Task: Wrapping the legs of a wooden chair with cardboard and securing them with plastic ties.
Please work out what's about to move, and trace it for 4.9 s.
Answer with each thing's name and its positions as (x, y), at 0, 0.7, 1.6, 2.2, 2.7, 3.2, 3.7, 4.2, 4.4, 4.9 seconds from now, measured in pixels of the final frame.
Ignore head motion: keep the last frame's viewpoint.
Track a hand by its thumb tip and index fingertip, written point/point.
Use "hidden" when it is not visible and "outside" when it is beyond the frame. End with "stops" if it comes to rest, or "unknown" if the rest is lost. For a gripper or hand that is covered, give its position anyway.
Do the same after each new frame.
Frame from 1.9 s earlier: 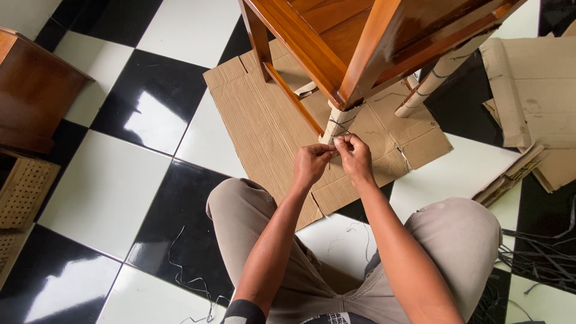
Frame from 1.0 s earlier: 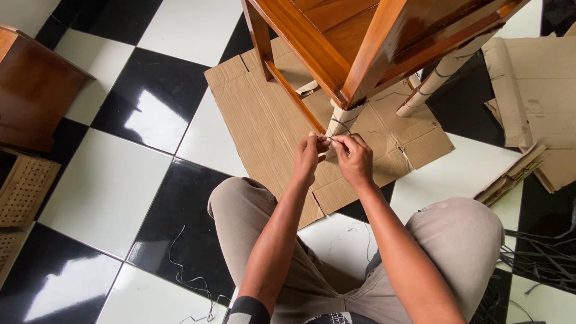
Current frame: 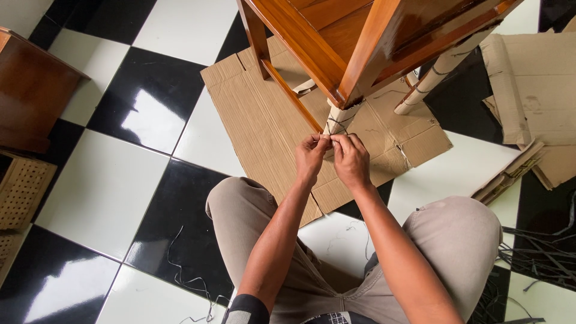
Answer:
wooden chair: (349, 34) (349, 34) (349, 34) (349, 34) (349, 34) (349, 28) (349, 27) (362, 28) (355, 32) (348, 42)
large flat cardboard sheet: (306, 121) (306, 121) (306, 121) (306, 121) (306, 121) (306, 121) (306, 121) (334, 139) (333, 143) (326, 149)
black plastic tie: (329, 135) (330, 136) (333, 132) (334, 129) (388, 129) stops
left hand: (327, 137)/(328, 138) (328, 145)/(327, 138) (322, 133)/(323, 130) (320, 127)/(322, 124) (323, 127)/(327, 114) (323, 125)/(328, 115) (319, 128)/(318, 109) (329, 100)/(323, 86) (310, 51)/(324, 77) (329, 73)/(329, 79)
right hand: (336, 143)/(332, 140) (335, 145)/(331, 141) (340, 141)/(343, 138) (338, 146)/(340, 144) (358, 116)/(367, 99) (320, 78)/(395, 59) (341, 71)/(405, 46) (393, 72)/(407, 51) (398, 83)/(410, 64) (411, 91)/(417, 72)

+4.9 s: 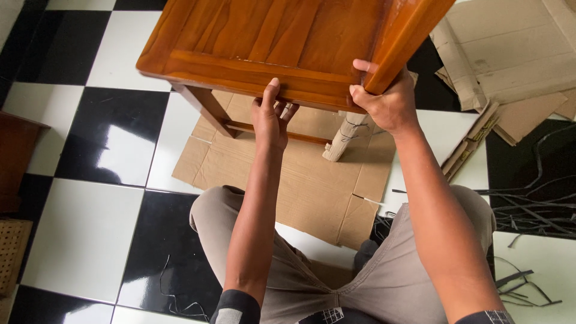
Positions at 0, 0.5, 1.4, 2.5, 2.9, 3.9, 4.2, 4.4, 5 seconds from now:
wooden chair: (292, 45) (288, 51) (329, 66) (306, 11) (307, 23) stops
large flat cardboard sheet: (297, 151) (314, 117) stops
black plastic tie: hidden hidden hidden hidden hidden hidden hidden (404, 194) (389, 150)
left hand: (272, 85)/(277, 88) (271, 88)/(277, 96) (295, 110)/(291, 112) (321, 84)/(318, 76) (363, 107)/(359, 95) (369, 200)/(368, 205) (367, 204)/(366, 207) (366, 202)/(366, 204) (394, 161)/(394, 160)
right hand: (355, 90)/(356, 70) (354, 88)/(360, 69) (415, 142)/(427, 117) (382, 29)/(390, 20) (384, 67)/(387, 59) (401, 204)/(396, 202) (396, 203)/(395, 202) (405, 202)/(402, 201) (392, 137)/(387, 135)

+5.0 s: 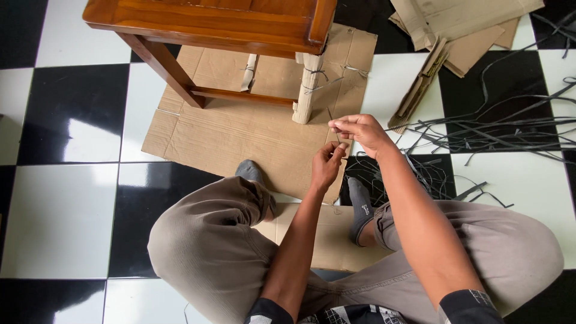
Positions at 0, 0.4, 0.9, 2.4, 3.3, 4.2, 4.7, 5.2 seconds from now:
black plastic tie: (337, 135) (317, 130) (321, 105) (305, 122) (305, 127) (299, 123) stops
left hand: (343, 145)/(345, 143) (315, 127)/(320, 132) (286, 106)/(287, 108) (303, 119)/(302, 118) (306, 127)/(305, 128) (299, 131)/(296, 125) (297, 121)/(294, 120) (300, 124)/(301, 122)
right hand: (337, 123)/(332, 121) (317, 126)/(319, 131) (354, 106)/(359, 106) (312, 118)/(311, 119) (309, 132)/(308, 130) (305, 125)/(298, 122) (303, 124)/(301, 125) (306, 124)/(306, 122)

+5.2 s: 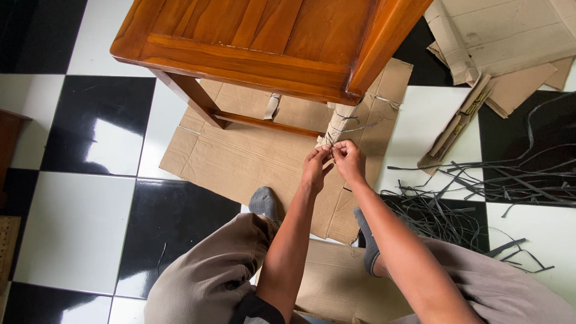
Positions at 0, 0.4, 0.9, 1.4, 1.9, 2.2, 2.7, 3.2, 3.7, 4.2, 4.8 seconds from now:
black plastic tie: (329, 146) (329, 148) (328, 151) (331, 144) (332, 143) (336, 143) (336, 152) (334, 153) (335, 156) (334, 157) (327, 146)
left hand: (328, 151)/(330, 148) (327, 158)/(327, 147) (328, 158)/(326, 155) (320, 153)/(319, 152) (319, 156)/(319, 156) (328, 161)/(328, 162) (339, 163)/(337, 164) (337, 165)/(336, 165) (334, 164)/(333, 165) (335, 167)/(336, 168) (318, 147)/(320, 148)
right hand: (335, 150)/(334, 148) (334, 153)/(331, 150) (335, 157)/(330, 153) (349, 145)/(352, 144) (353, 138)/(353, 139) (353, 138)/(354, 138) (341, 158)/(338, 159) (343, 159)/(342, 154) (338, 155)/(337, 151) (339, 153)/(335, 149) (336, 150)/(333, 148)

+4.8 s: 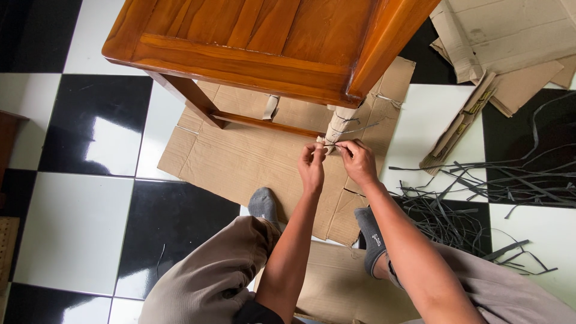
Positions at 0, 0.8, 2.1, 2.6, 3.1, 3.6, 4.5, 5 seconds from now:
black plastic tie: (330, 144) (334, 143) (334, 144) (331, 144) (334, 140) (337, 140) (342, 140) (342, 140)
left hand: (321, 145)/(323, 146) (332, 148)/(333, 148) (333, 150)/(332, 145) (329, 149)/(329, 148) (324, 143)/(324, 143) (327, 143)/(327, 142) (348, 192)/(347, 191) (345, 204)/(345, 203)
right hand: (340, 148)/(336, 145) (340, 147)/(341, 143) (340, 150)/(336, 147) (339, 150)/(336, 148) (350, 143)/(351, 142) (356, 147)/(357, 146) (410, 185)/(404, 182) (394, 206)/(388, 200)

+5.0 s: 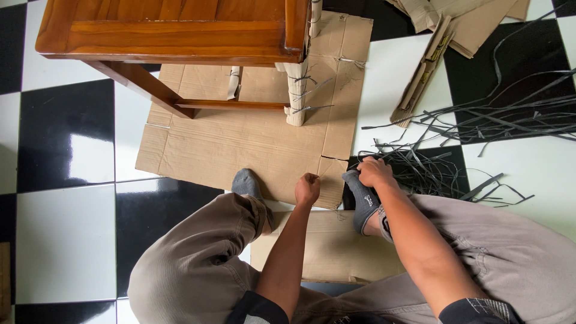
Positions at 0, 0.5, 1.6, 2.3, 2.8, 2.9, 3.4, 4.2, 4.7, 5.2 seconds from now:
black plastic tie: (360, 164) (351, 144) (304, 140) (294, 130) (317, 131) (318, 133) (313, 125) (299, 132) (300, 131) (308, 136)
left hand: (318, 181)/(318, 180) (322, 167)/(321, 166) (281, 136)/(286, 132) (294, 132)/(296, 128) (288, 142)/(289, 141) (291, 138)/(290, 139) (258, 146)/(257, 142) (292, 134)/(294, 127) (289, 131)/(293, 128) (291, 137)/(293, 137)
right hand: (363, 173)/(358, 169) (352, 133)/(350, 137) (332, 141)/(339, 144) (307, 137)/(305, 126) (342, 134)/(347, 134) (350, 131)/(355, 132) (322, 119)/(326, 121) (294, 127)/(301, 126) (298, 125)/(305, 123) (329, 136)/(336, 138)

